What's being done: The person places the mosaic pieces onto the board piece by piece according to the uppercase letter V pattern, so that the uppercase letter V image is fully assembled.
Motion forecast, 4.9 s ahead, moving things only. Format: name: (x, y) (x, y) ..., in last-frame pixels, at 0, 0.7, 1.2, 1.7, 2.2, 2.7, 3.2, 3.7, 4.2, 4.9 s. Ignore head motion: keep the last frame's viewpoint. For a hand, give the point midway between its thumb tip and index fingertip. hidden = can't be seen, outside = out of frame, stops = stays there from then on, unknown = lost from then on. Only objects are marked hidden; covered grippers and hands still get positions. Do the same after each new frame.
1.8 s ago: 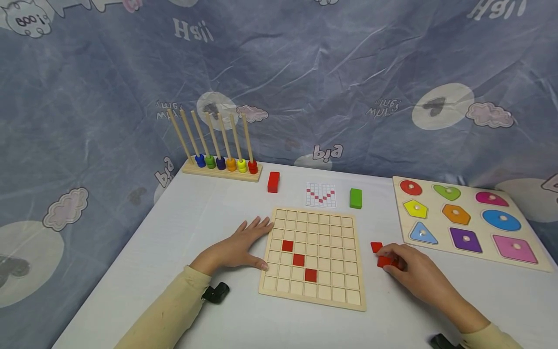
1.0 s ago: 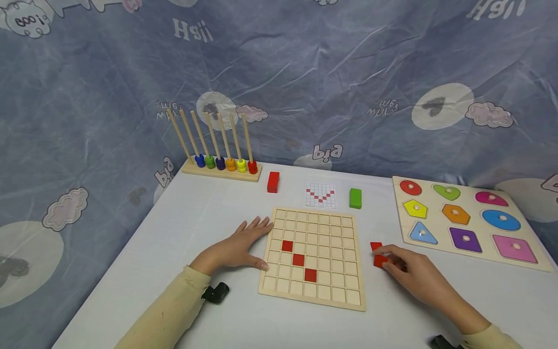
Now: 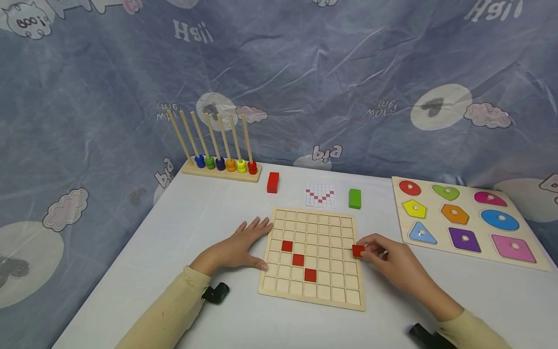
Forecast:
red square mosaic tile: (358, 251) (335, 247) (319, 243) (305, 238) (293, 235) (283, 233) (279, 232) stops
right hand: (367, 251) (343, 248) (327, 244) (312, 239) (299, 234) (290, 231) (286, 233) stops

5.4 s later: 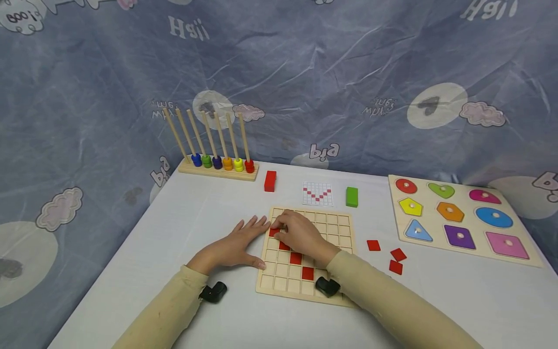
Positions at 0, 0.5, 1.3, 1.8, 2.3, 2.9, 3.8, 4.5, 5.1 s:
right hand: (280, 233) (281, 231) (288, 235) (302, 240) (321, 250) (344, 254) (378, 246) stops

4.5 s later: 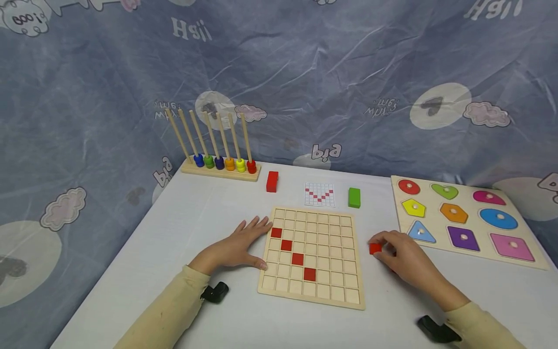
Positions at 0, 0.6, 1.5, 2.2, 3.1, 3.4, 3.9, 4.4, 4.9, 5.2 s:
red square mosaic tile: (375, 248) (376, 249) (367, 252) (352, 257) (330, 263) (327, 263) stops
right hand: (379, 251) (380, 250) (377, 252) (362, 258) (338, 265) (336, 264) (332, 265) stops

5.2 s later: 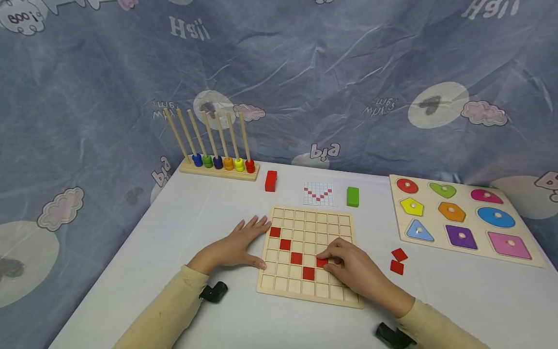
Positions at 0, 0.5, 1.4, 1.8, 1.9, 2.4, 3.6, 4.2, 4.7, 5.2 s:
right hand: (327, 265) (327, 264) (340, 263) (356, 263) (361, 263) (385, 264) (401, 270) (401, 271) (398, 267) (395, 263)

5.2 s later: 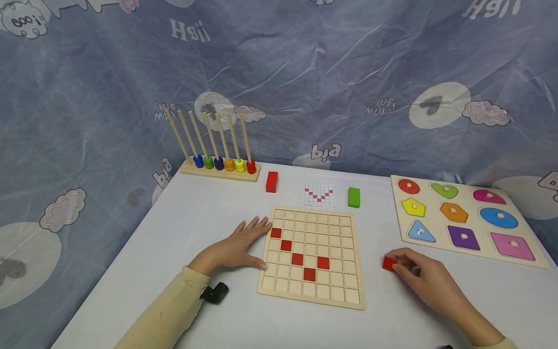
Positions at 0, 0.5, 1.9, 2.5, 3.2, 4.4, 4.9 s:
red square mosaic tile: (390, 264) (379, 260) (345, 253) (337, 252) stops
right hand: (396, 264) (387, 259) (353, 253) (345, 253) stops

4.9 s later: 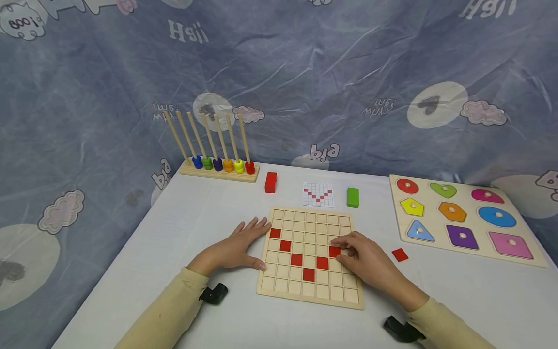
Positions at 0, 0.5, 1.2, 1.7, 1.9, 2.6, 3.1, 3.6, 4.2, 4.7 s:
red square mosaic tile: (400, 255) (400, 255) (400, 255) (400, 255) (400, 255) (399, 254) (398, 255) (397, 253) (392, 250) (383, 248)
right hand: (341, 252) (350, 254) (379, 255) (398, 258) (402, 257) (405, 256) (403, 257) (404, 255) (401, 252) (393, 248)

